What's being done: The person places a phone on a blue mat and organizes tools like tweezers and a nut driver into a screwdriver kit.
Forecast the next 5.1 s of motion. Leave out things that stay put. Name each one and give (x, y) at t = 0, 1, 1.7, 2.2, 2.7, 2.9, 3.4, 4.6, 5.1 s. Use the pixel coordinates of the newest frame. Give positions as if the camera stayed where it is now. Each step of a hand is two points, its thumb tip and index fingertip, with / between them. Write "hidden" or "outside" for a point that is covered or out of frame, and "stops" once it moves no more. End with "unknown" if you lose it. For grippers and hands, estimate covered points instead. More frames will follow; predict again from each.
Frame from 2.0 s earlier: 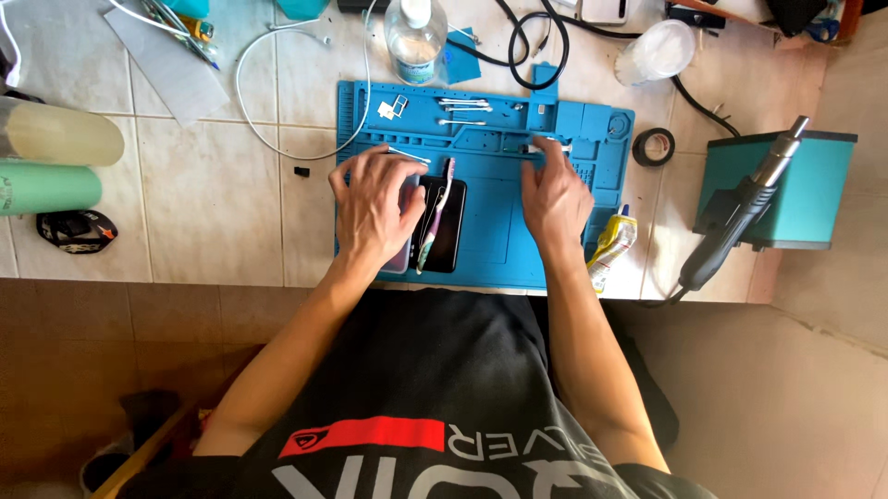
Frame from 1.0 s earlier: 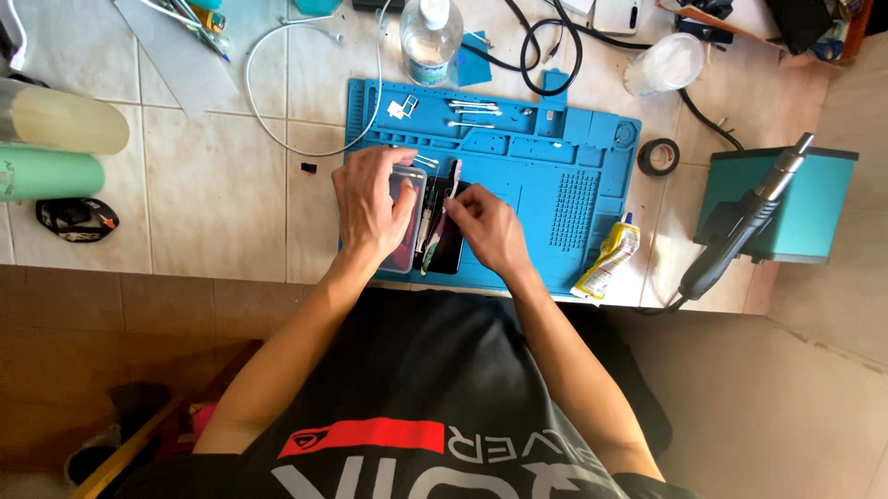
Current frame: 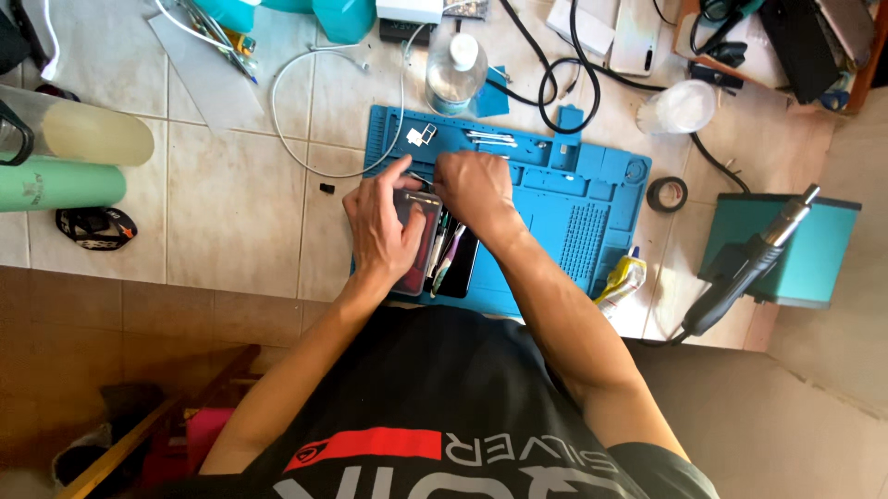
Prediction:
bunch of white cotton swabs: (491, 139) (482, 140) (491, 139) (469, 149) (455, 143) (446, 142) (443, 139) (475, 150) (488, 205)
left hand: (416, 209)/(410, 160) (419, 203)/(422, 167) (421, 204)/(425, 170) (421, 206)/(428, 177) (420, 206)/(427, 180) (421, 206)/(427, 181) (422, 208)/(428, 184) (423, 208)/(431, 187) (469, 224)/(455, 225)
right hand: (438, 182)/(448, 186) (499, 153)/(503, 143) (504, 151)/(510, 149) (481, 157)/(484, 145) (466, 143)/(474, 141) (460, 140)/(468, 144) (468, 145)/(461, 132) (463, 161)/(471, 155) (470, 209)/(475, 212)

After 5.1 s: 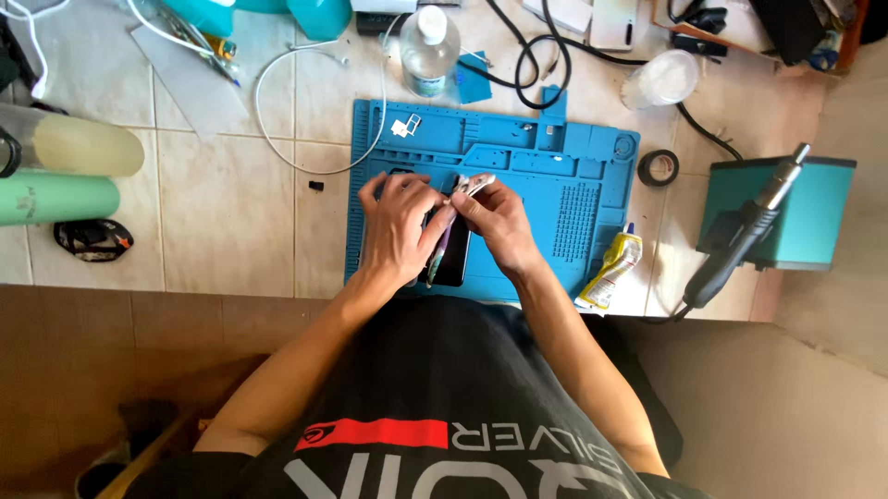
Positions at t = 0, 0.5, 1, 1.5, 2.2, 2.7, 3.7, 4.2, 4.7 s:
bunch of white cotton swabs: (473, 187) (479, 194) (488, 194) (523, 218) (521, 240) (519, 224) (459, 201) (431, 235) (436, 228)
left hand: (454, 207)/(441, 209) (463, 212)/(453, 220) (477, 210)/(467, 223) (516, 246)/(498, 240) (538, 281)/(563, 202) (534, 275)/(555, 196) (454, 214)/(454, 209) (417, 224)/(417, 212) (422, 225)/(422, 219)
right hand: (455, 192)/(461, 195) (470, 227)/(469, 219) (501, 230)/(497, 224) (539, 198)/(515, 229) (522, 219)/(507, 243) (521, 212)/(509, 241) (477, 192)/(471, 185) (444, 219)/(441, 213) (452, 207)/(463, 197)

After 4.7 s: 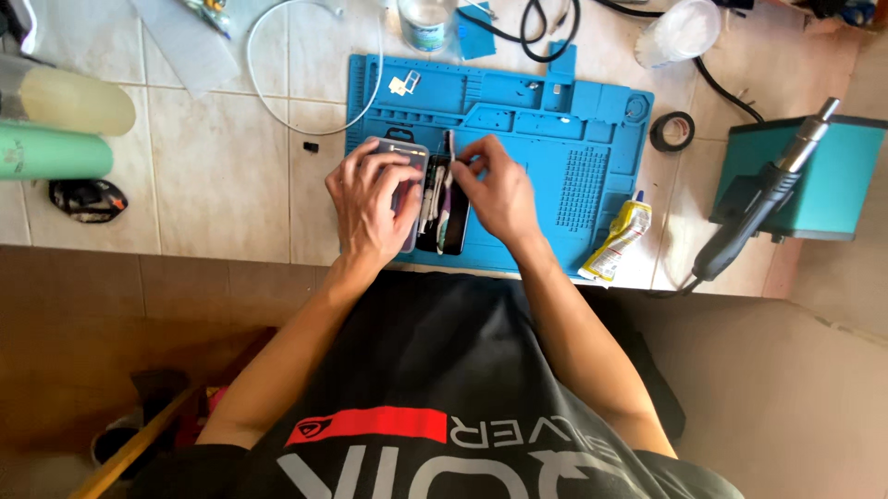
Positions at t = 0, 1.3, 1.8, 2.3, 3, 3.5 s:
yellow glue tube: (619, 238) (563, 222) (484, 196) (488, 194) (494, 199) (500, 200)
right hand: (451, 168)/(462, 158) (545, 207)/(542, 213) (465, 192)/(463, 194) (483, 180)/(480, 190) (496, 172)/(503, 194) (618, 157)/(619, 154)

